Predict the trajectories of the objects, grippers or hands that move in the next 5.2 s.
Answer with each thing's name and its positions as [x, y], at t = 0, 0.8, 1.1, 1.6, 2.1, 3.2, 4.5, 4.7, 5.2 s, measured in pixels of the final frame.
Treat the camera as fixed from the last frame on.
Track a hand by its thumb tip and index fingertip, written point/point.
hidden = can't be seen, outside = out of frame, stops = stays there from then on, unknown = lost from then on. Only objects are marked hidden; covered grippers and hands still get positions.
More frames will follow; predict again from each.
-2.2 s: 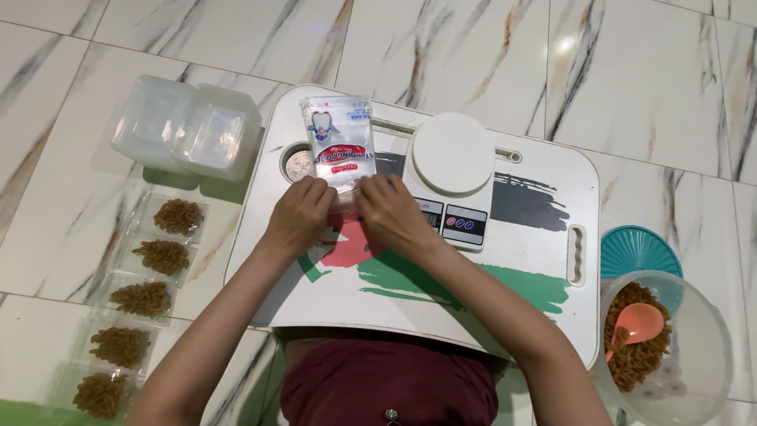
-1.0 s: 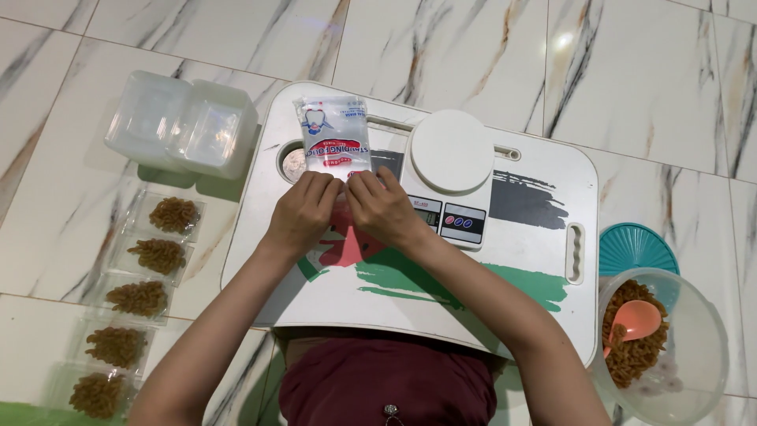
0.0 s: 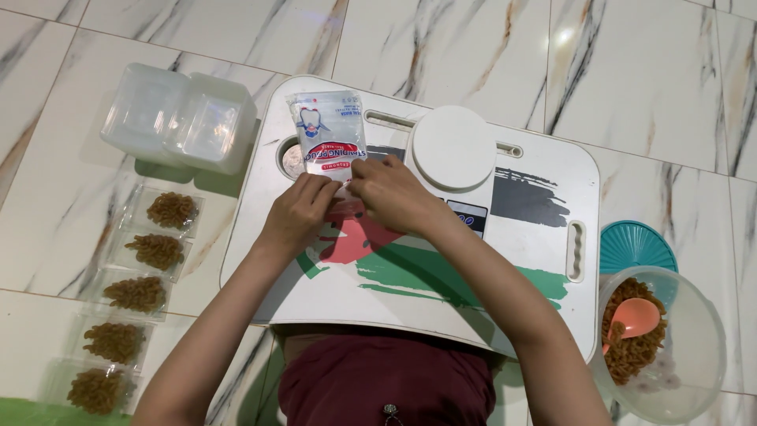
printed pack of plastic pouches: [331, 147] [335, 149] [334, 153] [334, 152] [339, 158] [342, 155] [352, 154] stops
single clear plastic pouch: hidden hidden hidden hidden hidden [411, 182] [455, 129] stops
left hand: [332, 186]/[336, 184] [336, 196]/[331, 178] [338, 198]/[335, 177] [336, 199]/[335, 192] [333, 208]/[335, 196] [342, 215]/[338, 197] [465, 174]/[463, 163] [467, 174]/[466, 166] [466, 174]/[467, 170]
right hand: [363, 197]/[359, 196] [361, 186]/[354, 183] [342, 191]/[349, 196] [353, 197]/[350, 194] [359, 201]/[355, 202] [446, 177]/[444, 173] [461, 181]/[473, 165] [457, 185]/[470, 170] [458, 186]/[470, 175]

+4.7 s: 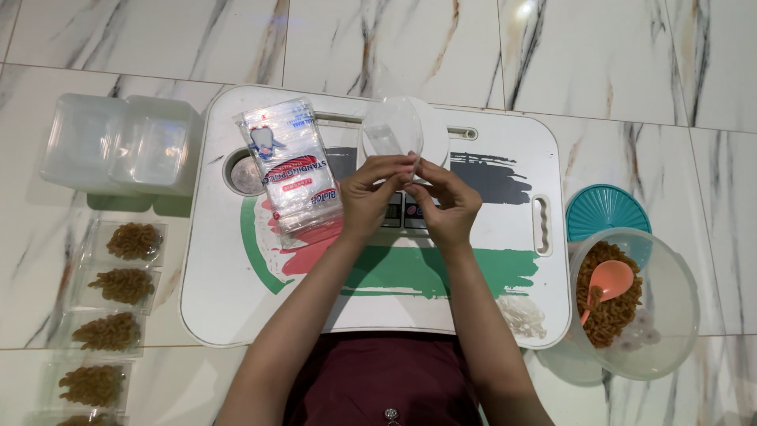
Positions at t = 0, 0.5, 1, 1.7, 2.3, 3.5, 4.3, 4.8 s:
single clear plastic pouch: [395, 128] [395, 130] [396, 129] [392, 132] [392, 148] [403, 136] [415, 156] [415, 160]
left hand: [414, 171]/[412, 164] [413, 171]/[413, 168] [411, 171]/[413, 169] [415, 179]/[412, 167] [419, 180]/[413, 186] [441, 179]/[428, 184] [366, 135]/[363, 124] [361, 154]/[369, 155]
right hand: [407, 183]/[417, 167] [408, 184]/[417, 172] [406, 185]/[417, 175] [410, 182]/[414, 175] [424, 179]/[417, 173] [424, 174]/[424, 167] [424, 193]/[426, 160] [435, 204]/[428, 172]

